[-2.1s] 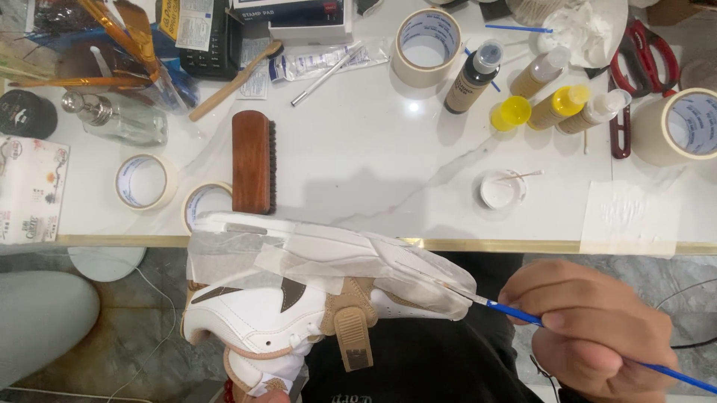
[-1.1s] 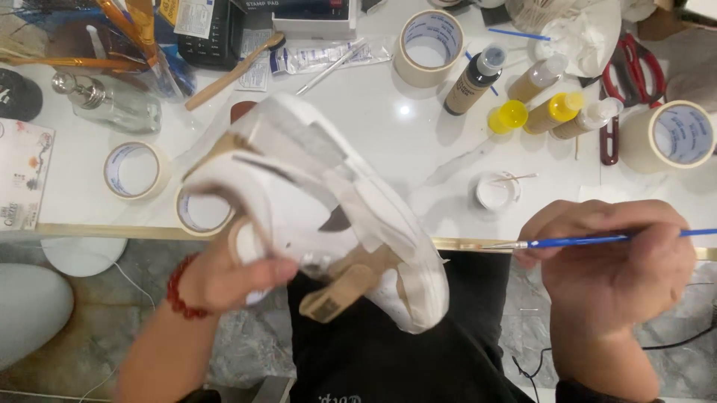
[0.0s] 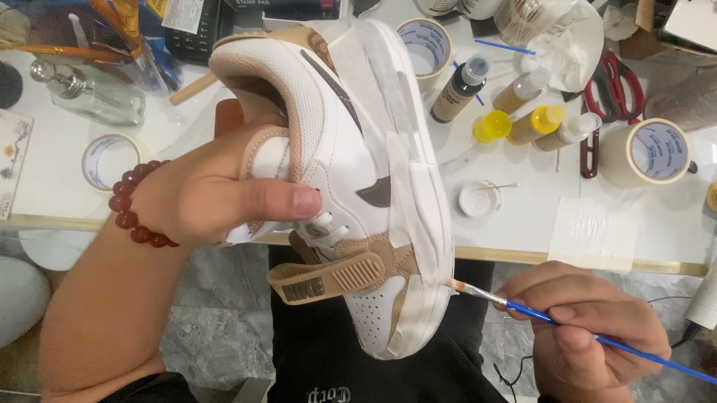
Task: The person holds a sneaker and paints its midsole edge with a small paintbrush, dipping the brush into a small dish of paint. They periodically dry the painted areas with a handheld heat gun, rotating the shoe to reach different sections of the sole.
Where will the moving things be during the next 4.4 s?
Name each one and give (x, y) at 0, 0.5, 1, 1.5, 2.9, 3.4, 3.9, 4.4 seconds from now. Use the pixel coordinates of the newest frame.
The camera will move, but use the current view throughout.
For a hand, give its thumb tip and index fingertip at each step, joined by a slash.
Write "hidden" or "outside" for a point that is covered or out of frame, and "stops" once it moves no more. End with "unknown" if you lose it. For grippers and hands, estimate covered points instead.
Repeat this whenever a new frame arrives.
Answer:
white and tan sneaker: (361, 193) (357, 200) (358, 201) (361, 201) (357, 205) (354, 205) (357, 204) (361, 199)
small blue-handled paintbrush: (580, 331) (561, 353) (542, 373) (542, 361) (553, 348) (549, 345) (541, 351) (500, 376)
left hand: (306, 201)/(344, 180) (302, 204)/(334, 195) (296, 206)/(329, 204) (299, 210)/(344, 185) (295, 217)/(344, 192) (297, 219)/(344, 187) (297, 216)/(340, 191) (301, 205)/(340, 191)
right hand: (575, 327)/(566, 306) (570, 357)/(565, 338) (556, 372)/(558, 352) (547, 348)/(549, 342) (559, 356)/(553, 342) (545, 336)/(534, 333) (548, 335)/(543, 332) (508, 370)/(500, 359)

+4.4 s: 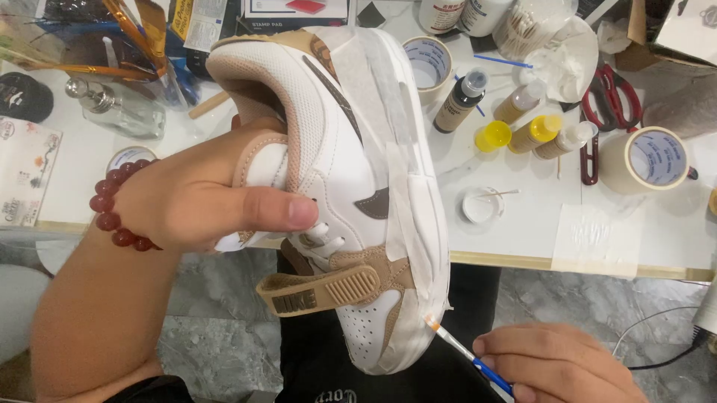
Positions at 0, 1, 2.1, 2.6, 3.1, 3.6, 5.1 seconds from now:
white and tan sneaker: (356, 204) (348, 195) (337, 192) (338, 199) (338, 202) (335, 187) (324, 161)
small blue-handled paintbrush: (495, 378) (470, 393) (483, 402) (570, 296) (570, 275) (528, 352) (545, 340)
left hand: (301, 208)/(338, 198) (293, 198)/(342, 175) (284, 189)/(308, 186) (287, 200)/(327, 186) (284, 207)/(335, 179) (280, 183)/(303, 186) (265, 145)/(302, 142)
right hand: (503, 373)/(496, 362) (489, 395)/(474, 377) (480, 392)/(476, 380) (548, 277)/(539, 285) (549, 264)/(532, 276) (549, 342)/(553, 324) (519, 325)/(517, 320)

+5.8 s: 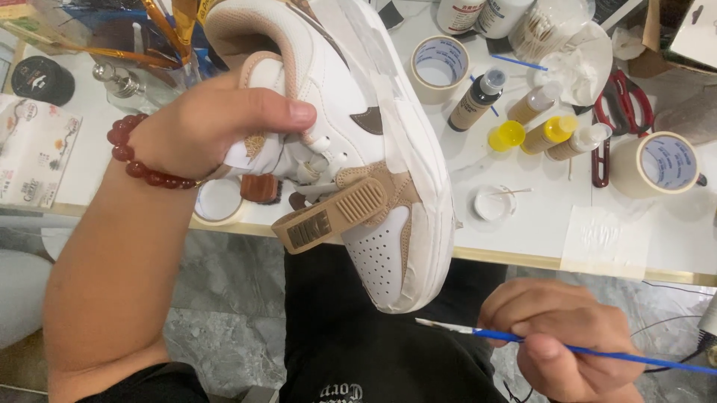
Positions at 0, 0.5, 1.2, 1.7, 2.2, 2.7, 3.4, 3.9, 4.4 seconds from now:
white and tan sneaker: (354, 134) (355, 132) (354, 123) (359, 122) (367, 137) (365, 171) (363, 191) (364, 198) (373, 203)
small blue-handled paintbrush: (566, 348) (563, 354) (576, 347) (630, 284) (672, 335) (690, 356) (696, 347) (697, 314) (690, 348)
left hand: (299, 112)/(328, 114) (295, 104)/(325, 106) (285, 72)/(320, 76) (284, 63)/(317, 69) (275, 83)/(308, 101) (252, 159)/(270, 150) (249, 158)/(286, 135) (260, 175)/(306, 158) (276, 189)/(323, 147)
right hand: (547, 322)/(536, 321) (542, 329)/(529, 325) (533, 331)/(527, 310) (642, 282)/(608, 270) (701, 335)/(653, 312) outside/(660, 333) outside/(672, 329) outside/(670, 310) (699, 329)/(652, 331)

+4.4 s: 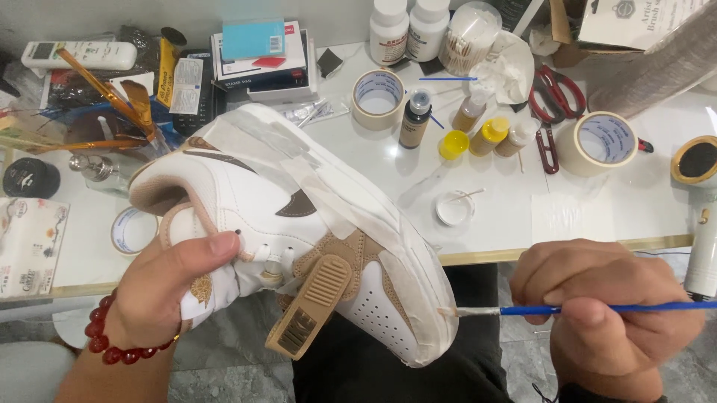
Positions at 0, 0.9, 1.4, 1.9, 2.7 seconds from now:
white and tan sneaker: (315, 235) (306, 226) (285, 201) (289, 198) (293, 210)
small blue-handled paintbrush: (588, 309) (551, 371) (548, 367) (563, 329) (557, 345)
left hand: (218, 240)/(264, 195) (213, 240)/(253, 200) (179, 210)/(216, 190) (176, 204)/(208, 189) (180, 212)/(208, 205)
right hand: (583, 290)/(564, 301) (535, 369)/(549, 368) (541, 364)/(546, 345) (542, 328)/(539, 304) (530, 353)/(533, 319)

